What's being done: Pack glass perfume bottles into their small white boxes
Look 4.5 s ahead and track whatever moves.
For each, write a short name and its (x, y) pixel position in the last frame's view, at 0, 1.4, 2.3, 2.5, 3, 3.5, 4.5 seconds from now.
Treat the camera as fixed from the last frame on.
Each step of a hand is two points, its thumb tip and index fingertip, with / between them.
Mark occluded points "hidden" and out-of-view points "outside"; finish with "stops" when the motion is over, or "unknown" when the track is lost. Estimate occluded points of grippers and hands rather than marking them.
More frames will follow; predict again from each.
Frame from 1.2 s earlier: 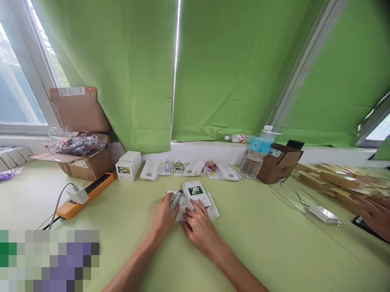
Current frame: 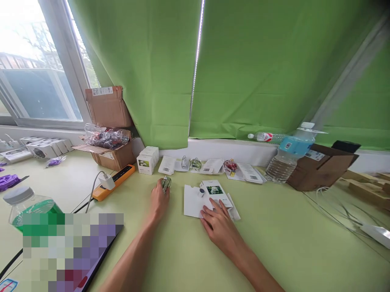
small white box with flower picture: (216, 194) (216, 194) (216, 194) (216, 194) (216, 194) (236, 196) (245, 188)
left hand: (168, 188)/(164, 179) (201, 208)/(204, 195) (175, 194)/(179, 191) (173, 193)/(177, 190) (168, 193)/(173, 187) (193, 201)/(194, 195) (208, 221)/(209, 206)
right hand: (204, 218)/(199, 215) (198, 227)/(193, 224) (209, 219)/(204, 221) (212, 218)/(208, 220) (217, 215)/(214, 220) (226, 206)/(230, 194) (237, 202)/(246, 190)

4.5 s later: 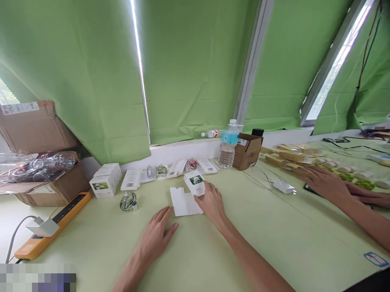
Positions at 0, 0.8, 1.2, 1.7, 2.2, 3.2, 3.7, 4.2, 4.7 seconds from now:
small white box with flower picture: (196, 183) (156, 206) (152, 213) (144, 220) (136, 224) (175, 206) (169, 208) (158, 211) (160, 207)
left hand: (174, 224)/(175, 209) (163, 206)/(164, 204) (166, 209)/(167, 205) (163, 210)/(168, 209) (162, 210)/(168, 208) (161, 206)/(170, 208) (165, 208)/(170, 211) (163, 208)/(169, 212) (163, 210)/(167, 209)
right hand: (198, 195)/(203, 182) (174, 218)/(176, 198) (177, 208)/(177, 200) (175, 208)/(173, 211) (174, 209)/(172, 212) (178, 207)/(174, 218) (177, 209)/(174, 219) (175, 211)/(180, 221) (177, 207)/(177, 215)

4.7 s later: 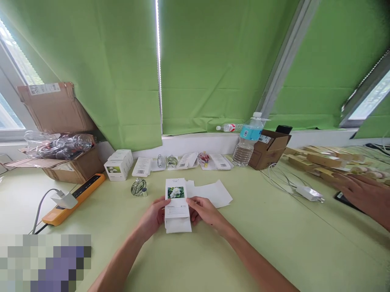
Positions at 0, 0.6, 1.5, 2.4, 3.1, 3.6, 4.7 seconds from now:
left hand: (173, 200)/(177, 200) (171, 198)/(167, 185) (171, 212)/(174, 188) (175, 209)/(175, 190) (176, 209)/(174, 190) (176, 211)/(175, 189) (176, 212)/(172, 187)
right hand: (188, 199)/(186, 207) (188, 200)/(186, 192) (187, 213)/(184, 192) (187, 215)/(183, 194) (187, 212)/(183, 193) (187, 208)/(184, 191) (187, 211)/(185, 189)

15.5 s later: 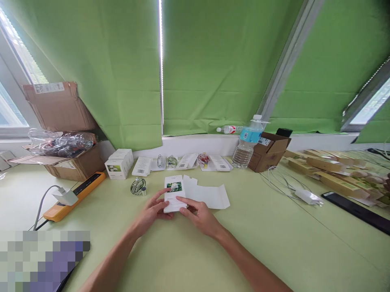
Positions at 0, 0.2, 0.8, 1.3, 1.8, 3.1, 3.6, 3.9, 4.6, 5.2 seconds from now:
right hand: (182, 210)/(177, 198) (182, 210)/(176, 199) (187, 203)/(179, 195) (185, 206)/(179, 195) stops

